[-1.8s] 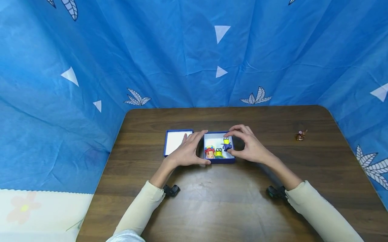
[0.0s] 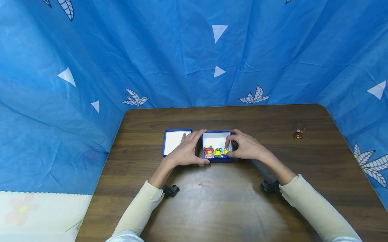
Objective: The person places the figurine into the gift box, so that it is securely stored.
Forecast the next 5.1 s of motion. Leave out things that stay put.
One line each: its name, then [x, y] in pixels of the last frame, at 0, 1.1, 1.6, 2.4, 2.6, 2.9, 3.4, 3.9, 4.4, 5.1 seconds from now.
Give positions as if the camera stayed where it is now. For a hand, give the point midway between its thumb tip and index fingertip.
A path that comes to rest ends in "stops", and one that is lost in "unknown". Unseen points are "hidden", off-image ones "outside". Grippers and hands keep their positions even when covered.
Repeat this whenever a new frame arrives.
right hand: [227, 152] [234, 140] [259, 133] [294, 130] [302, 128] [302, 129] [300, 132] [302, 129] [304, 126] [297, 129]

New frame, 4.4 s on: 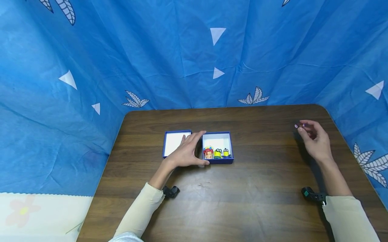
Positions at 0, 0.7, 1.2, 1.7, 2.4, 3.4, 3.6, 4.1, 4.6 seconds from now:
small brown figurine with white base: [299, 127] [295, 128] [294, 128] [288, 126] [266, 126] [239, 131] [235, 133] [224, 137] [218, 141]
right hand: [303, 126] [296, 129] [295, 130] [290, 127] [267, 127] [240, 132] [235, 134] [224, 138] [218, 142]

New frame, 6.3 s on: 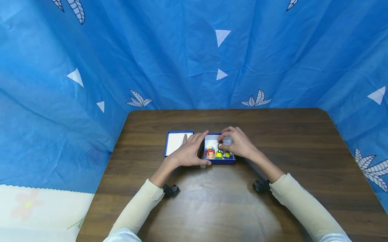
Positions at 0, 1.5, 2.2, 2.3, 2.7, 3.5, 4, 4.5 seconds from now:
blue gift box lid with white interior: [179, 144] [179, 144] [178, 142] [177, 142] [175, 136] [187, 134] [205, 134] [221, 134]
left hand: [210, 148] [169, 146] [167, 144] [167, 144] [163, 139] [175, 136] [193, 136] [208, 136]
right hand: [219, 144] [188, 144] [187, 141] [187, 140] [187, 135] [201, 133] [220, 134] [236, 135]

